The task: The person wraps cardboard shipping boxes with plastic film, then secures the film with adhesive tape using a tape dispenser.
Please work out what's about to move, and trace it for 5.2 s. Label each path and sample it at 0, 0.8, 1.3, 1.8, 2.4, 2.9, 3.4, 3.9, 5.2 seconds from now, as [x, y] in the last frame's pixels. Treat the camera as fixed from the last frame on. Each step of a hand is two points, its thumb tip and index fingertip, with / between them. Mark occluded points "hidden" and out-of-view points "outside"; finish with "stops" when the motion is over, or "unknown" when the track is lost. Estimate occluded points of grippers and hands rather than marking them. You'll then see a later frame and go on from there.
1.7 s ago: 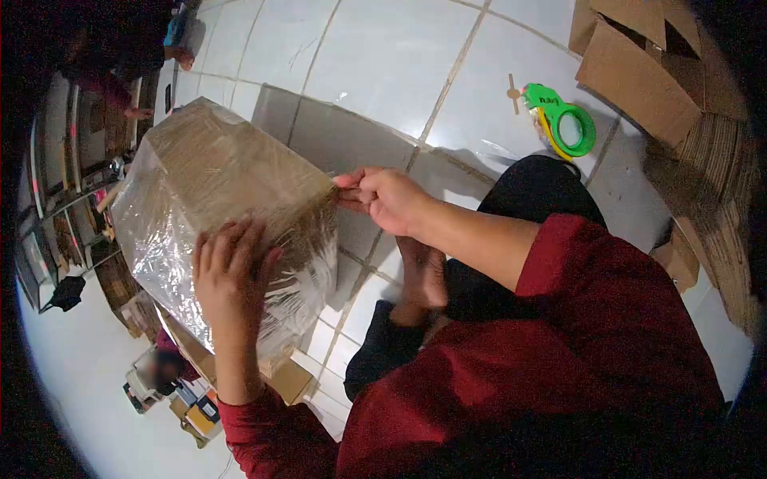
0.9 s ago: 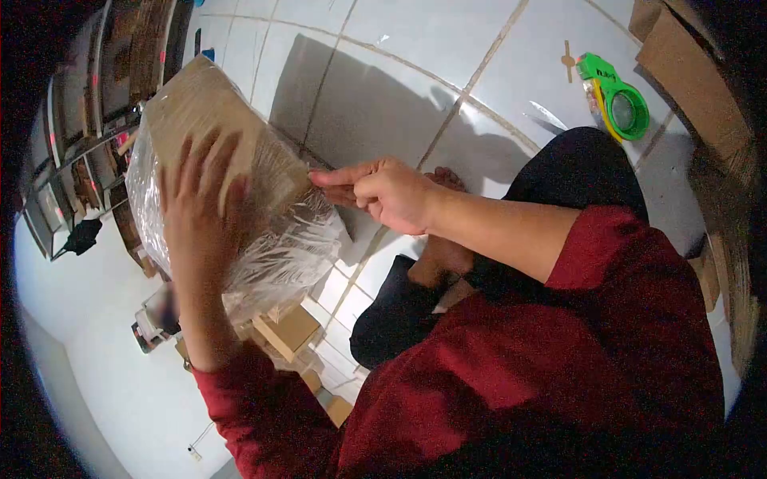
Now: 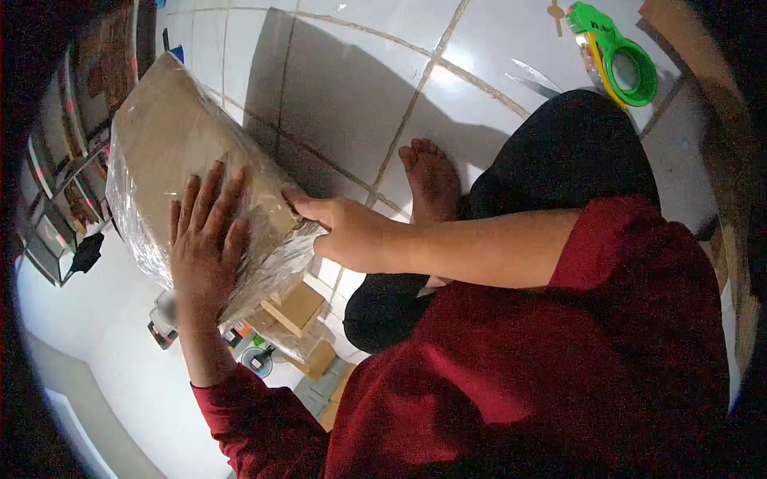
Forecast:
plastic-wrapped bundle of cardboard boxes: [201, 192] [199, 210] [197, 207] [186, 206] [195, 228] [188, 221] [194, 218] [202, 220] [222, 261]
green and yellow tape dispenser: [615, 57] [615, 57] [615, 57] [615, 57] [615, 57] [615, 57] [615, 57] [605, 42] [469, 398]
left hand: [237, 218]/[238, 174] [222, 242]/[219, 201] [227, 241]/[222, 200] [245, 239]/[235, 198] [269, 274]/[215, 237] [276, 270]/[230, 230] [288, 269]/[242, 226] [295, 264]/[247, 220] [370, 419]/[392, 393]
right hand: [318, 242]/[288, 207] [305, 258]/[272, 241] [291, 244]/[262, 187] [319, 256]/[284, 204] [315, 224]/[284, 186] [345, 210]/[294, 177] [629, 31]/outside [581, 79]/[603, 9] [467, 475]/[415, 452]

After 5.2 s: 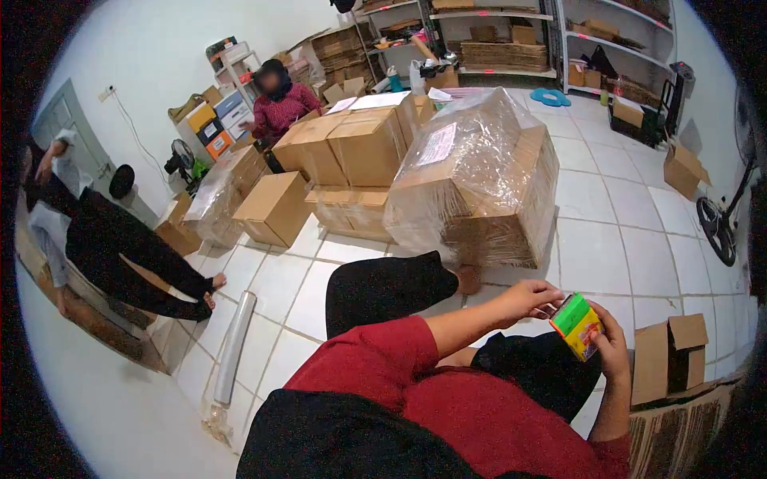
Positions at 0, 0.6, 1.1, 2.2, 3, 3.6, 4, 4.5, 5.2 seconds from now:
plastic-wrapped bundle of cardboard boxes: [477, 186] [477, 186] [477, 186] [477, 186] [477, 186] [477, 186] [477, 186] [501, 186] [512, 185]
green and yellow tape dispenser: [578, 326] [560, 321] [532, 305] [564, 254] [599, 318] [611, 346] stops
left hand: [559, 293]/[562, 300] [545, 293]/[547, 282] [514, 273]/[513, 274] [549, 266]/[546, 256] [526, 290]/[526, 286] [512, 304]/[521, 283] [544, 246]/[539, 221] [524, 202]/[522, 171] [510, 196]/[505, 170]
right hand: [592, 333]/[588, 306] [572, 332]/[571, 301] [539, 336]/[544, 285] [568, 273]/[582, 238] [594, 301]/[581, 275] [539, 293]/[541, 290] [579, 249]/[577, 247] [552, 259]/[539, 260] [569, 244]/[556, 245]

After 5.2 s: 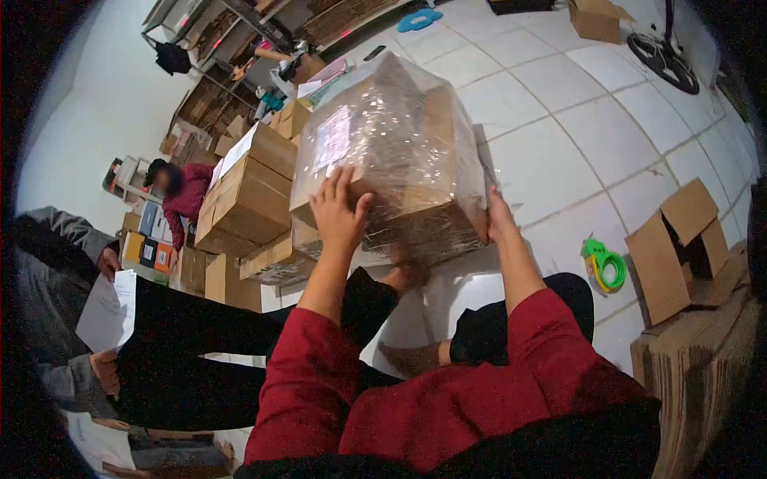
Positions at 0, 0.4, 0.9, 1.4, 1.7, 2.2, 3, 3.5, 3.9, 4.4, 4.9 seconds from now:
plastic-wrapped bundle of cardboard boxes: [389, 162] [374, 162] [381, 164] [390, 169] [385, 172] stops
strip of clear adhesive tape: hidden hidden hidden [494, 210] [481, 234] [463, 251] [456, 249] [463, 249] [453, 258] stops
left hand: [372, 196]/[351, 170] [316, 227]/[295, 210] [449, 245]/[452, 206] [444, 255]/[448, 212] [432, 251]/[448, 212] [429, 250]/[447, 211] [433, 252]/[449, 214] [440, 256]/[464, 238] [436, 254]/[455, 241] stops
right hand: [494, 185]/[482, 190] [476, 176]/[447, 183] [471, 184]/[455, 184] [497, 213]/[497, 214] [494, 238]/[492, 237] [472, 246]/[469, 248] [464, 244]/[464, 246] [460, 244]/[461, 249] [458, 243]/[453, 249] [465, 243]/[462, 252] [458, 246]/[449, 244]

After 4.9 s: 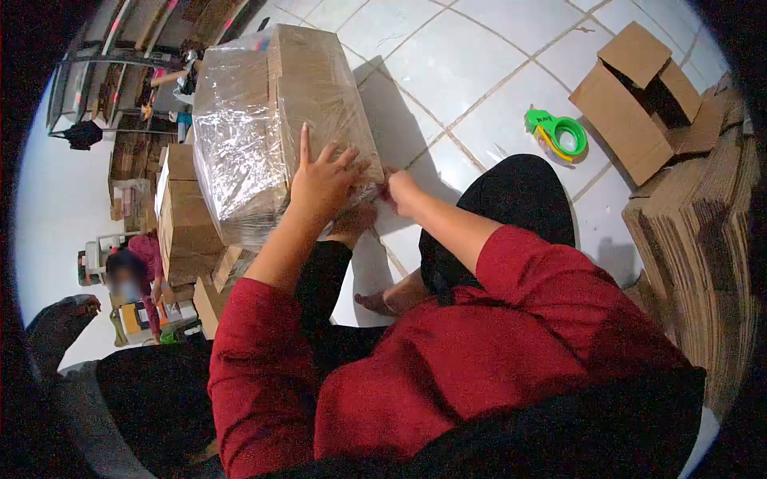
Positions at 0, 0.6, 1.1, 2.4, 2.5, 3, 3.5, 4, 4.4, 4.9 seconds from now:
plastic-wrapped bundle of cardboard boxes: [284, 132] [283, 134] [276, 143] [277, 141] [278, 140] [288, 132] [295, 120] [308, 120] [339, 133] [330, 129]
left hand: [355, 182]/[365, 161] [360, 184]/[370, 165] [383, 185]/[384, 164] [390, 165]/[380, 147] [401, 163]/[392, 142] [244, 228]/[249, 227] [254, 216]/[263, 213] [277, 223]/[291, 212] [307, 241]/[313, 238] [320, 242]/[319, 236]
right hand: [378, 168]/[368, 169] [386, 191]/[383, 186] [494, 113]/[494, 98] [508, 111]/[513, 91] [443, 94]/[452, 86] [411, 112]/[402, 136] [400, 111]/[391, 130] [424, 86]/[415, 104] [449, 111]/[448, 124] [455, 155]/[459, 158]

